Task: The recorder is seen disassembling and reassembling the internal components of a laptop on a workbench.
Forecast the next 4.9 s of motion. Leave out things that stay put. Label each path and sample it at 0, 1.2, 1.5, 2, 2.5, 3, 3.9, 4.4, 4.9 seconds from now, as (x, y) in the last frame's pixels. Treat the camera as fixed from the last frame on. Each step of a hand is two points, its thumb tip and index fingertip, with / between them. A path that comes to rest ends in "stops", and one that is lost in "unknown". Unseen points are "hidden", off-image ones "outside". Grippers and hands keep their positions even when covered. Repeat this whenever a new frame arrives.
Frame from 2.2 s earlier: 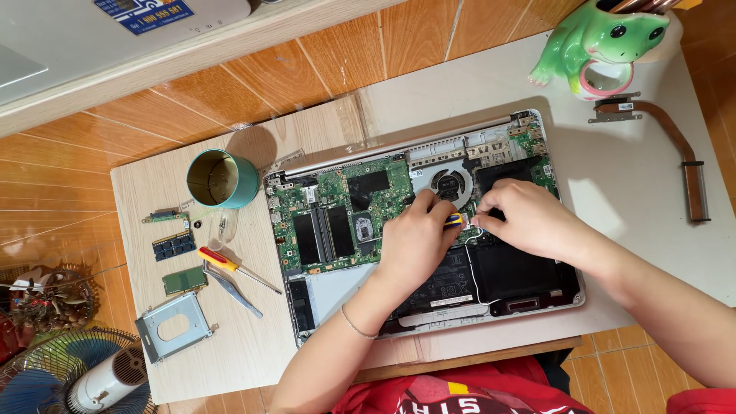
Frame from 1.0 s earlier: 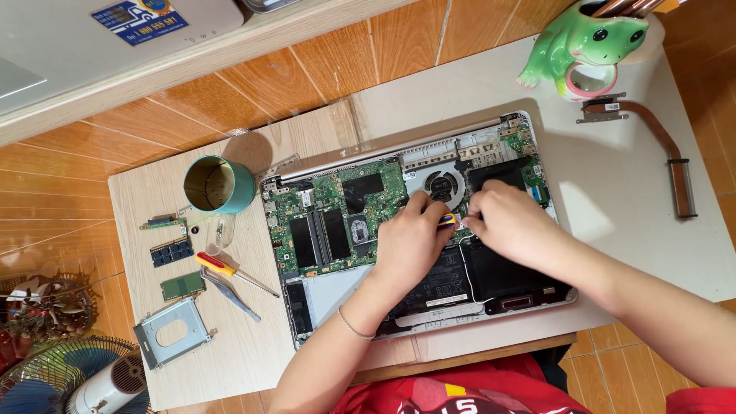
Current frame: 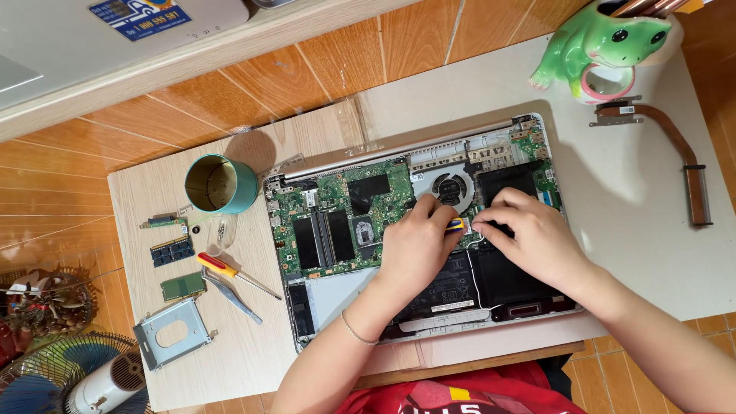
yellow and blue screwdriver: (453, 224) (453, 224) (455, 223) (373, 310) (421, 280) stops
left hand: (462, 231)/(450, 220) (462, 232)/(451, 220) (464, 231)/(453, 219) (378, 302)/(392, 269) (435, 273)/(439, 264) stops
right hand: (479, 229)/(480, 219) (495, 236)/(482, 227) (486, 234)/(486, 224) (484, 230)/(488, 223) (487, 228)/(493, 220) (484, 236)/(490, 226) (488, 234)/(486, 223) (481, 233)/(485, 226) (482, 228)/(490, 226)

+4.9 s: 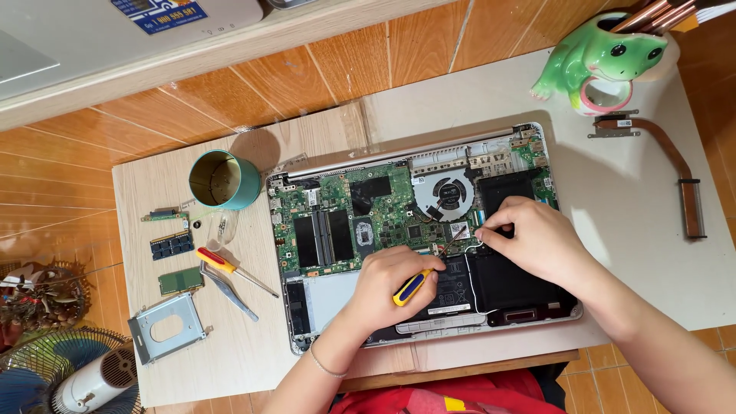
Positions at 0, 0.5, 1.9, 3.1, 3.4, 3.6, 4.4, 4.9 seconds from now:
yellow and blue screwdriver: (420, 279) (420, 279) (419, 282) (418, 279) (420, 278) (394, 270) (458, 218) (457, 218)
left hand: (435, 276)/(439, 270) (435, 278)/(439, 270) (434, 279)/(437, 272) (433, 279)/(439, 270) (435, 278)/(440, 273) (420, 274)/(422, 270) (461, 219)/(457, 208) (460, 222)/(450, 217)

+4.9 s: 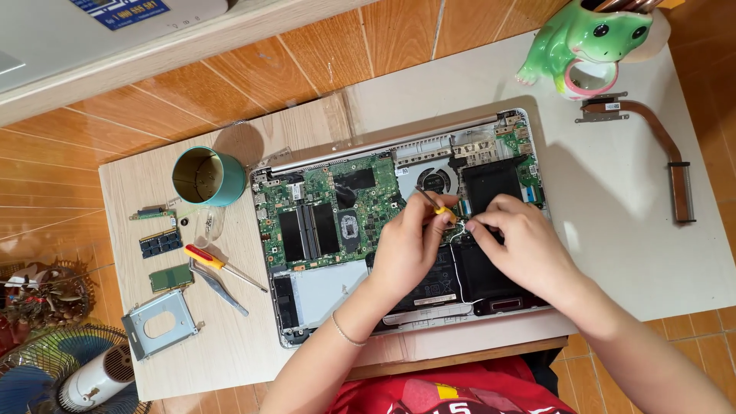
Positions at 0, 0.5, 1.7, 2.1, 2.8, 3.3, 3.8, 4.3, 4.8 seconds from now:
yellow and blue screwdriver: (443, 210) (433, 201) stops
left hand: (446, 214)/(436, 209) (435, 201)/(427, 194) (435, 201)/(426, 192) (435, 200)/(426, 193) stops

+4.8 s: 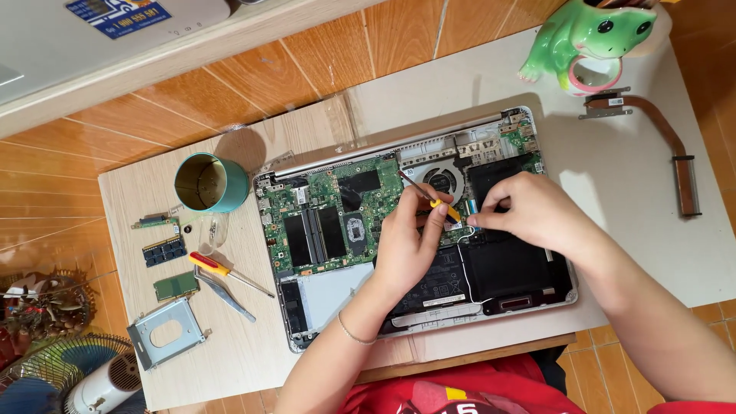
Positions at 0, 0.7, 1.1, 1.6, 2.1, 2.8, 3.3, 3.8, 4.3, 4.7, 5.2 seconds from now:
right hand: (471, 223)/(487, 216) (476, 226)/(476, 217) (475, 228)/(475, 216) (465, 233)/(470, 218) (470, 230)/(473, 219) (472, 226)/(474, 216) (471, 225)/(474, 216) (471, 224)/(476, 214) (467, 225)/(476, 215) (469, 224)/(476, 217) (471, 219)/(482, 215)

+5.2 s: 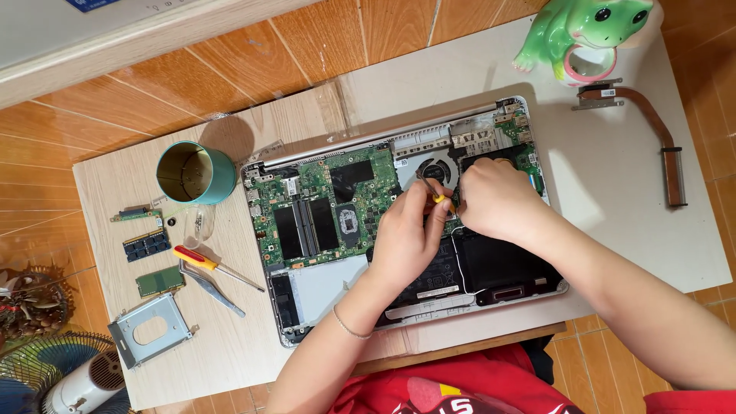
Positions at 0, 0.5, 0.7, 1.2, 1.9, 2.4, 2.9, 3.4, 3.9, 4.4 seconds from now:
yellow and blue screwdriver: (440, 199) (445, 204) (449, 207) (451, 205) (454, 201) (435, 199) (434, 205) (406, 241) (427, 234) (423, 233)
left hand: (447, 201)/(436, 195) (452, 207)/(442, 202) (457, 211)/(450, 203) (462, 216)/(461, 202) (454, 211)/(457, 201) (438, 201)/(430, 198) (424, 229)/(430, 206) (401, 247)/(409, 208) (413, 249)/(411, 243) (408, 245)/(407, 239)
right hand: (467, 209)/(478, 204) (466, 214)/(473, 203) (466, 214)/(472, 201) (471, 209)/(471, 200) (493, 212)/(488, 198) (481, 215)/(457, 198) (478, 212)/(461, 201) (469, 212)/(461, 203) (474, 215)/(471, 206) (474, 221)/(477, 213)

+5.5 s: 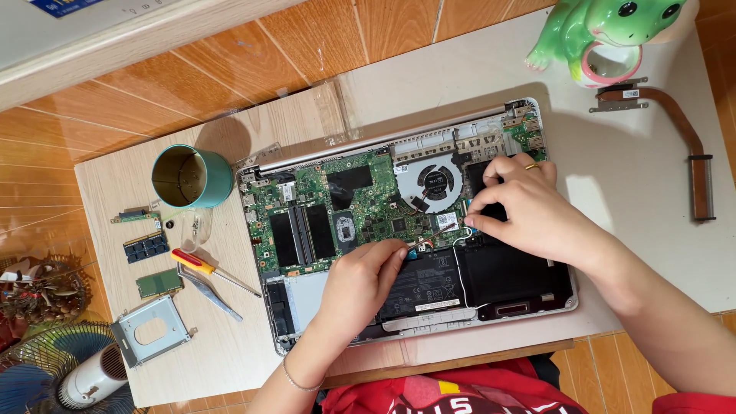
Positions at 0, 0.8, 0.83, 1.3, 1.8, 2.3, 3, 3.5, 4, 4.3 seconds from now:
yellow and blue screwdriver: (417, 244) (417, 243) (418, 243) (418, 244) (418, 243) (418, 243) (418, 243) (418, 243) (396, 254) (394, 256)

